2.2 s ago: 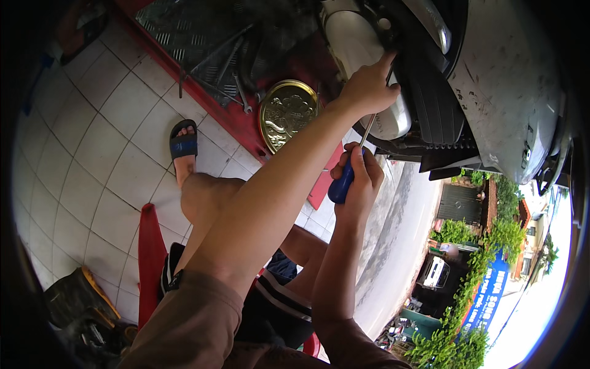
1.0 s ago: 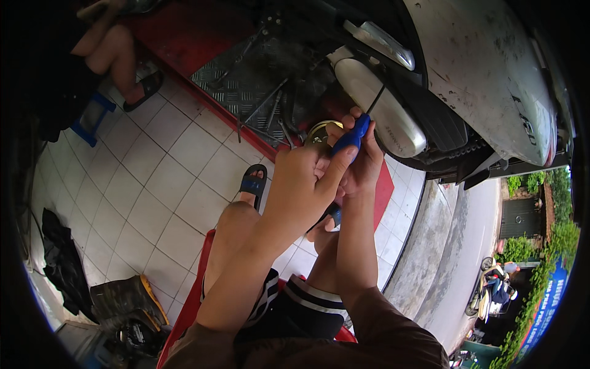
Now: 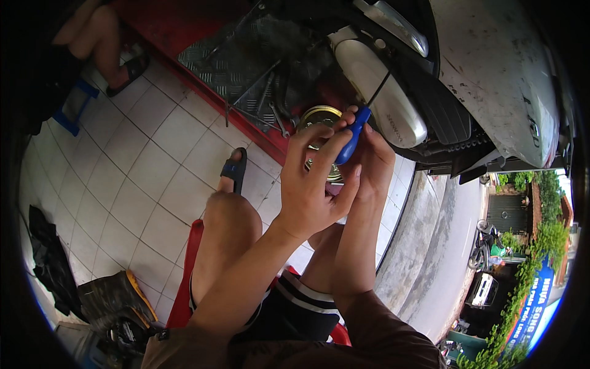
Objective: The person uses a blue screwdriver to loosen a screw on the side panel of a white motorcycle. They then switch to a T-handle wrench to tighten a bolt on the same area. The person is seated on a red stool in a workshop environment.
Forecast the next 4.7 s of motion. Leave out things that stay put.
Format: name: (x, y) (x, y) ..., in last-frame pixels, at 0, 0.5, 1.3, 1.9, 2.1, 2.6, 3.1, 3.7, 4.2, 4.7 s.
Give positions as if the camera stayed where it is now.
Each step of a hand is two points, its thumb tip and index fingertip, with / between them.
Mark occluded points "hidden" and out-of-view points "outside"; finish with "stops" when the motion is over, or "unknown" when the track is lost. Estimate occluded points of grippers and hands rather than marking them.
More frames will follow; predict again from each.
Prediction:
blue-handled screwdriver: (362, 114) (365, 120) (356, 117) (361, 115) (358, 112) (361, 119) (357, 117) (360, 113) (350, 113) (370, 117)
left hand: (351, 161)/(345, 133) (344, 173)/(352, 165) (345, 155)/(338, 145) (341, 152)/(338, 154) (344, 152)/(338, 139) (353, 153)/(346, 141) (332, 160)/(357, 139) (323, 125)/(347, 150) (328, 151)/(327, 125) (359, 157)/(353, 162)
right hand: (372, 125)/(355, 110) (372, 125)/(355, 115) (370, 120)/(350, 104) (371, 119)/(352, 109) (371, 116)/(351, 105) (374, 119)/(359, 104) (373, 122)/(348, 114) (377, 117)/(352, 103) (356, 112)/(336, 121) (386, 124)/(357, 121)

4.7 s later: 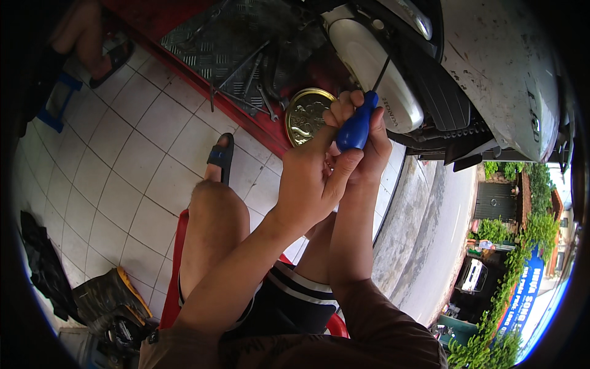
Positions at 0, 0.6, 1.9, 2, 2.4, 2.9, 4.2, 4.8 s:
blue-handled screwdriver: (370, 100) (367, 97) (369, 98) (372, 98) (367, 99) (359, 99) (358, 100) (349, 97)
left hand: (359, 143)/(350, 148) (353, 136)/(353, 147) (355, 148)/(355, 117) (351, 148)/(366, 122) (359, 152)/(332, 120) (330, 142)/(343, 120) (313, 113)/(353, 147) (321, 114)/(331, 141)
right hand: (388, 108)/(355, 104) (379, 103)/(351, 91) (383, 106)/(355, 93) (388, 107)/(357, 95) (376, 109)/(356, 92) (361, 100)/(348, 100) (371, 100)/(348, 87) (355, 99)/(339, 103)

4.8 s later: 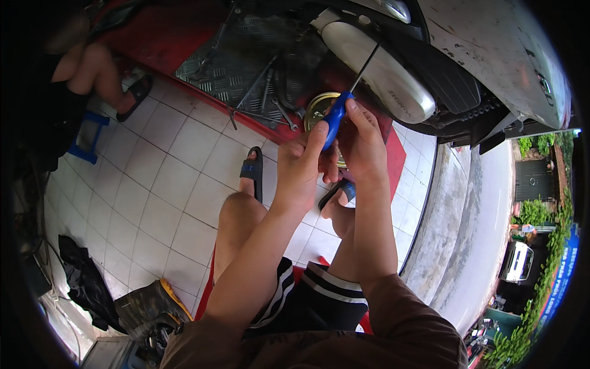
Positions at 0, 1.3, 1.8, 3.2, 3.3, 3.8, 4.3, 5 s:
blue-handled screwdriver: (345, 99) (353, 98) (357, 116) (396, 97) (397, 99) (376, 191) (365, 273) (386, 181)
left hand: (318, 120)/(336, 143) (337, 136)/(352, 155) (344, 157)/(339, 140) (349, 100)/(354, 126) (362, 118)/(351, 140) (349, 224)/(334, 223) (340, 165)/(381, 183) (320, 130)/(323, 139)
right hand: (351, 99)/(339, 106) (364, 101)/(345, 106) (361, 105)/(350, 110) (377, 93)/(357, 81) (377, 91)/(355, 82) (365, 191)/(364, 197) (358, 246)/(358, 254) (375, 182)/(374, 180)

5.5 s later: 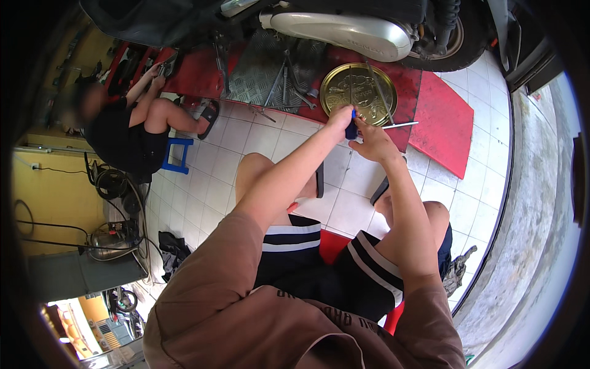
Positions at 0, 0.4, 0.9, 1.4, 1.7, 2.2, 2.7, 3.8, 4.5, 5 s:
blue-handled screwdriver: (352, 113) (327, 99) (340, 94) (354, 88) (354, 88) (354, 88) (354, 88) (354, 88) (354, 88) hidden
metal T-handle wrench: (383, 99) (383, 99) (383, 99) (378, 98) (379, 96) (378, 103) (337, 146) (237, 98) (225, 90) (222, 84)
left hand: (353, 104)/(358, 108) (331, 107)/(327, 101) (335, 99)/(329, 87) (390, 115)/(384, 116) (396, 118)/(389, 116) (374, 122)/(370, 128) (343, 188)/(333, 193) (269, 114)/(275, 123) (251, 100)/(246, 96) (240, 89)/(254, 99)
right hand: (352, 141)/(355, 120) (359, 145)/(359, 131) (362, 140)/(361, 130) (404, 116)/(400, 112) (399, 114)/(394, 110) (398, 113)/(395, 114) (348, 115)/(346, 133) (274, 53)/(276, 60) (262, 42)/(261, 49) (261, 39)/(260, 45)

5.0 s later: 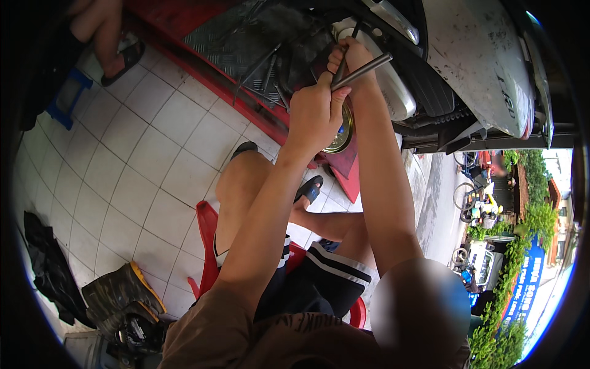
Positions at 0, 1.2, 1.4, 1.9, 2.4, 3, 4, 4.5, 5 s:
metal T-handle wrench: (342, 63) (325, 49) (315, 55) (320, 54) (336, 42) (318, 49) (316, 55) (315, 55) (312, 61)
left hand: (347, 83)/(332, 95) (329, 105)/(310, 68) (328, 126)/(319, 87) (318, 95)/(298, 70) (326, 115)/(315, 74) (319, 86)/(314, 61) (303, 85)/(290, 67) (322, 97)/(314, 73) (307, 104)/(292, 77)
right hand: (344, 38)/(337, 41) (319, 49)/(309, 55) (320, 47)/(312, 51) (324, 43)/(315, 48) (332, 38)/(324, 45) (332, 32)/(321, 38) (324, 43)/(313, 50) (328, 37)/(318, 43) (331, 39)/(324, 44)

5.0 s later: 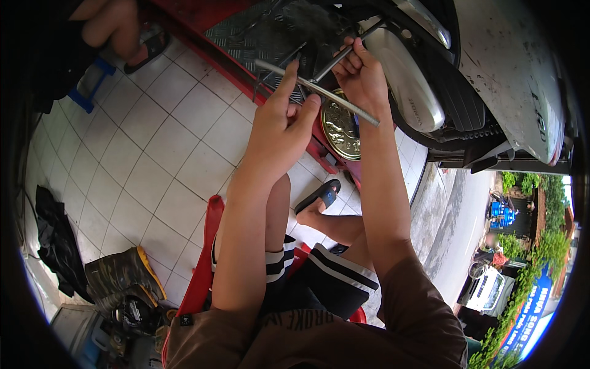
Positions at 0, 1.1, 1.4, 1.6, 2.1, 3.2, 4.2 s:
metal T-handle wrench: (336, 61) (343, 59) (341, 63) (343, 65) (355, 61) (361, 63) (353, 82)
left hand: (325, 107)/(312, 78) (331, 96)/(336, 120) (343, 109)/(328, 87) (355, 131)/(344, 97) (341, 108)/(336, 92) (361, 124)/(351, 86) (342, 101)/(341, 104)
right hand: (358, 39)/(350, 44) (349, 47)/(338, 56) (350, 49)/(340, 57) (354, 47)/(343, 54) (366, 43)/(356, 49) (370, 44)/(361, 50) (373, 26)/(382, 24)

